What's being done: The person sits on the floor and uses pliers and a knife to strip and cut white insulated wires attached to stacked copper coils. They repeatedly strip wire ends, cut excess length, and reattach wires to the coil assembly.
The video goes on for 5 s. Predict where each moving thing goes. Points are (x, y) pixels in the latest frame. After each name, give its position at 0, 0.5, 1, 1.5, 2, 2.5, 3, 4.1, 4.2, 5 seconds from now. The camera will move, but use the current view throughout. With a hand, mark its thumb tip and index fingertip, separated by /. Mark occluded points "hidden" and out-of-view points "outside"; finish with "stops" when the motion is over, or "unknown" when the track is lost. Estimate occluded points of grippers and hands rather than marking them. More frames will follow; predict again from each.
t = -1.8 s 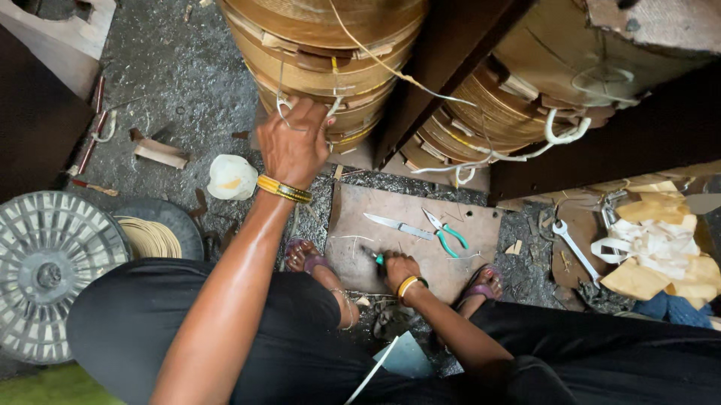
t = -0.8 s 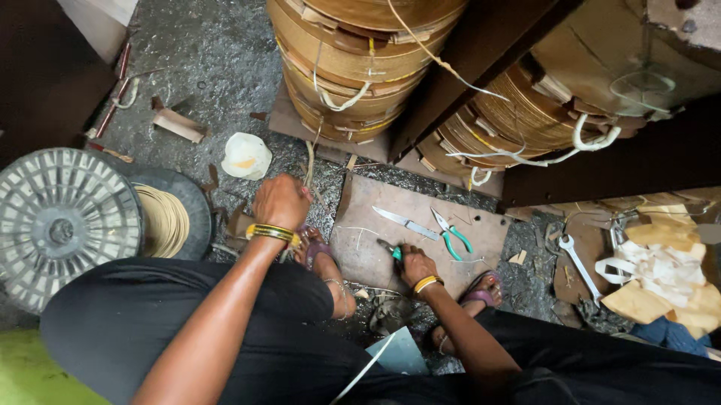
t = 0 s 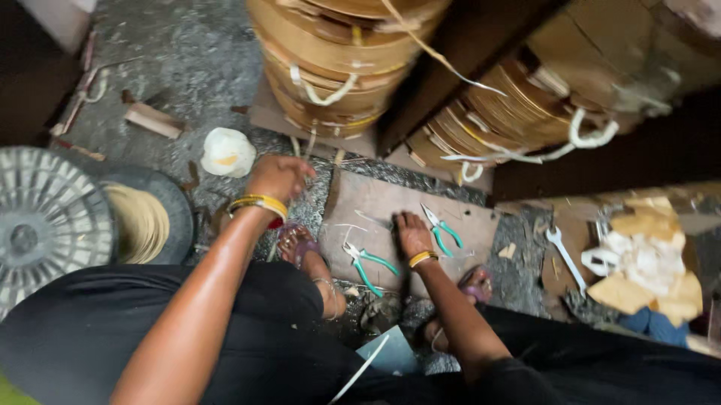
teal-handled cutting pliers: (365, 262) (365, 262) (365, 262) (365, 262) (365, 262) (373, 260) (399, 260) (387, 267) (388, 269) (391, 272)
steel knife: (365, 186) (334, 154) (308, 192) (356, 180) (383, 222) stops
white insulating sleeve: (360, 368) (360, 368) (360, 368) (360, 368) (360, 368) (344, 261) (362, 244) (367, 257) (370, 256) (373, 260)
thin silver coil lead wire: (309, 149) (310, 146) (294, 159) (314, 150) (295, 168) stops
left hand: (301, 163)/(313, 170) (306, 166)/(309, 165) (281, 198)/(286, 209) (310, 180)/(310, 189) (369, 371)/(350, 341) (359, 213)/(369, 198) (361, 235)/(385, 206) (366, 262)/(397, 233) (372, 259)/(400, 231) (376, 266)/(402, 233)
right hand: (399, 222)/(392, 203) (347, 167)/(351, 161) (329, 200)/(319, 185) (364, 185)/(370, 186) (374, 243)/(378, 225) (370, 270)/(367, 261) (384, 271)/(375, 259) (372, 276)/(368, 264) (374, 277)/(367, 266) (376, 280)/(368, 271)

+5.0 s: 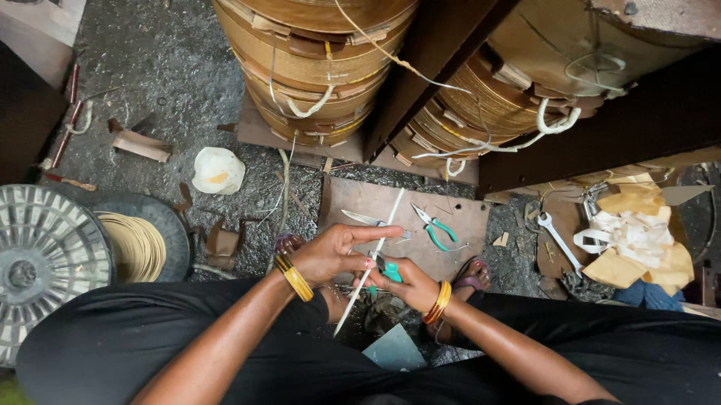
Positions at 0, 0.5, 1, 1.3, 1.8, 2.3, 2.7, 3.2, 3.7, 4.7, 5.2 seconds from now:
teal-handled cutting pliers: (389, 271) (390, 269) (371, 265) stops
white insulating sleeve: (371, 262) (373, 262) (376, 227) (337, 239) (314, 264) (302, 272) (301, 274) (304, 211) (305, 188) (304, 179) (296, 173)
short white insulating sleeve piece: hidden hidden (321, 283) (313, 270) (299, 251) (287, 233) (289, 234) hidden hidden hidden hidden
thin silver coil lead wire: (285, 180) (285, 180) (285, 180) (285, 180) (298, 185) (298, 188) (299, 187) (294, 176) (295, 182) (298, 184) (285, 187)
left hand: (373, 267)/(396, 232) (370, 266)/(394, 226) (338, 234)/(365, 211) (275, 144)/(275, 139) (320, 179)/(316, 182) (319, 180)/(316, 182) (320, 179)/(316, 182) (305, 132)/(303, 132) (314, 135)/(307, 137) (309, 143)/(312, 143) (315, 138)/(309, 135)
right hand: (376, 282)/(367, 274) (375, 276)/(374, 279) (385, 202)/(378, 200) (329, 214)/(326, 210) (313, 235)/(310, 232) (307, 247)/(305, 242) (309, 241)/(306, 237) (306, 175)/(302, 171) (301, 168)/(300, 166) (303, 165)/(295, 162) (296, 198)/(291, 193)

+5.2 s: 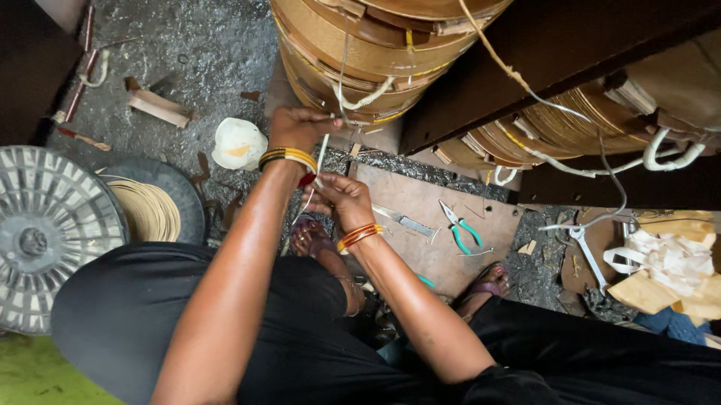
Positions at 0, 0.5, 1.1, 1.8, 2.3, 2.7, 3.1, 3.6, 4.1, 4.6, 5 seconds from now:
white insulating sleeve: (322, 155) (326, 151) (326, 135) (330, 131) (334, 127) (338, 125) (337, 126) (337, 126) (335, 126) (339, 126) (341, 125)
short white insulating sleeve piece: hidden (310, 187) (305, 195) (325, 213) (342, 205) (338, 209) (343, 207) (344, 211) (350, 192) (359, 166) (358, 153)
thin silver coil lead wire: (315, 180) (322, 182) (317, 184) (328, 177) (329, 178) (334, 176) (333, 177) (335, 177) (336, 179) (342, 179) (345, 178)
left hand: (346, 119)/(339, 114) (341, 125)/(343, 129) (338, 132)/(341, 139) (319, 152)/(321, 139) (342, 144)/(351, 131) (362, 156)/(363, 151) (360, 155)/(362, 150) (361, 139)/(362, 143) (360, 143)/(365, 145) (366, 124)/(369, 121) (365, 134)/(367, 141)
right hand: (318, 182)/(313, 176) (322, 186)/(320, 189) (315, 190)/(315, 193) (323, 195)/(319, 185) (351, 175)/(347, 168) (344, 191)/(342, 179) (347, 187)/(344, 177) (344, 182)/(340, 175) (355, 157)/(363, 153) (352, 167)/(349, 168) (355, 163)/(345, 165)

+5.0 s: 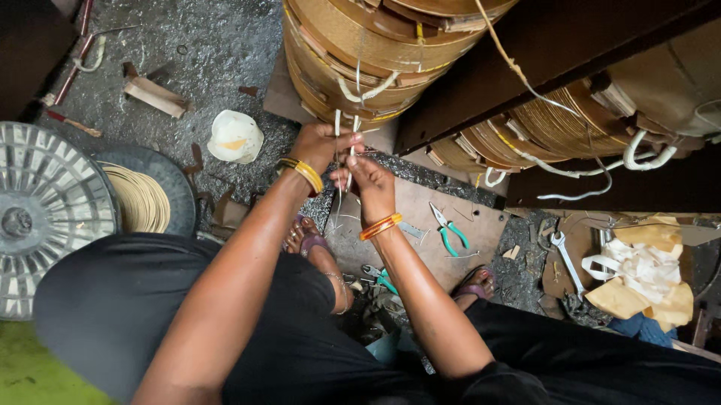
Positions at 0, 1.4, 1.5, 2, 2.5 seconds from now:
right hand: (349, 162)/(339, 164) (349, 185)/(341, 193) (348, 185)/(340, 195) (342, 192)/(339, 207) (339, 187)/(343, 200)

